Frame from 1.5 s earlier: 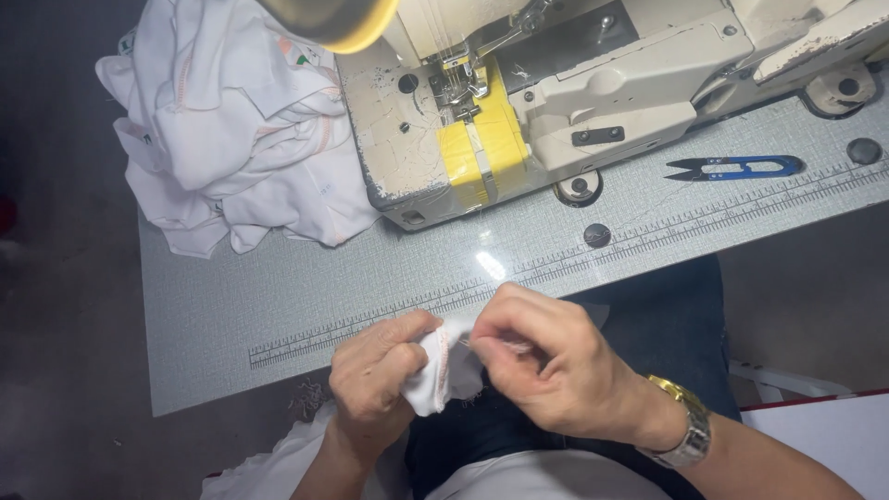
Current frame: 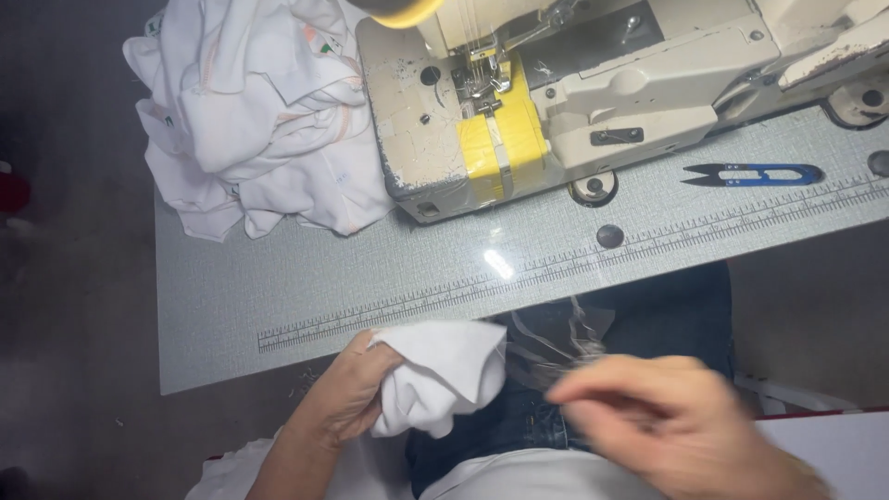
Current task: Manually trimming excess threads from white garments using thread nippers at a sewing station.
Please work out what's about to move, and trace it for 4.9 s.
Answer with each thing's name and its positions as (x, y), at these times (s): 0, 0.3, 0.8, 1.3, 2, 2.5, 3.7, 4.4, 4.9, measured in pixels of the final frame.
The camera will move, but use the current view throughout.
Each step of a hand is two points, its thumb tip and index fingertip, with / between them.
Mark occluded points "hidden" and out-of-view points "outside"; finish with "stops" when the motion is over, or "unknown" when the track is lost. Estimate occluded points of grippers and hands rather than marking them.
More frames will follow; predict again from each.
white garment: (438, 375) (425, 382) (438, 376) (456, 365) (457, 368) (460, 362) (446, 365) (460, 371) (440, 361)
tangle of peach and white threads: (583, 354) (569, 351) (542, 346) (513, 340) (520, 355) (525, 366) (647, 321) (531, 380) (540, 325)
left hand: (426, 349)/(447, 351) (430, 339)/(453, 355) (419, 339)/(441, 376) (468, 383)/(454, 403) (448, 364)/(472, 358) (447, 354)/(467, 346) (403, 329)/(412, 355) (431, 333)/(431, 369) (396, 331)/(403, 356)
right hand: (588, 412)/(566, 406) (473, 394)/(448, 356) (460, 364)/(450, 345) (468, 372)/(464, 365) (468, 361)/(468, 336) (507, 312)/(489, 329) (678, 274)/(685, 296) (513, 319)/(508, 348) (544, 326)/(542, 331)

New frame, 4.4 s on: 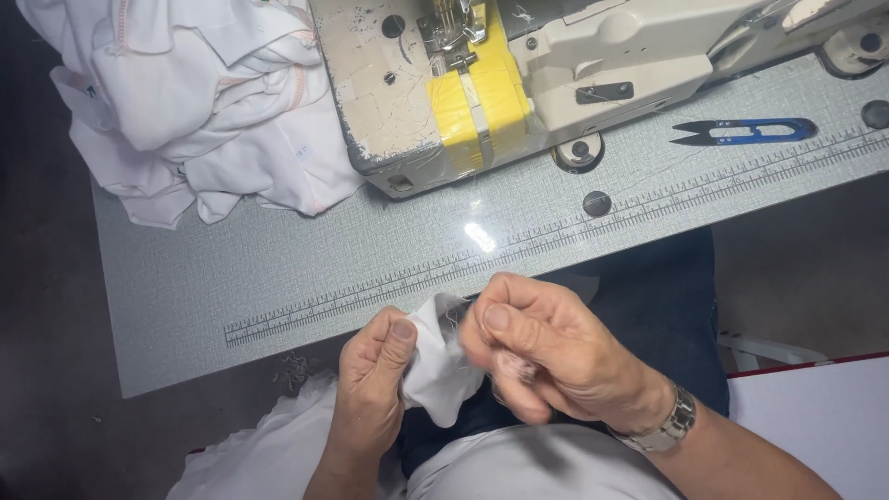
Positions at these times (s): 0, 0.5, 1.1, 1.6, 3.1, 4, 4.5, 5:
white garment: (439, 361) (418, 350) (420, 350) (422, 361) (427, 421) (395, 375) (583, 321) (671, 320)
tangle of peach and white threads: (514, 365) (521, 306) (536, 300) (467, 316) hidden (132, 299) (132, 299) (342, 344)
left hand: (406, 323)/(408, 360) (369, 322)/(378, 348) (368, 309)/(398, 303) (403, 337)/(409, 365) (532, 402)/(538, 385) (417, 416)/(440, 355) (329, 348)/(326, 342) outside
right hand: (492, 308)/(488, 338) (526, 310)/(524, 315) (541, 335)/(540, 331) (442, 362)/(438, 364) outside/(9, 499) (463, 417)/(401, 326) (726, 282)/(739, 267) (734, 326)/(795, 352)

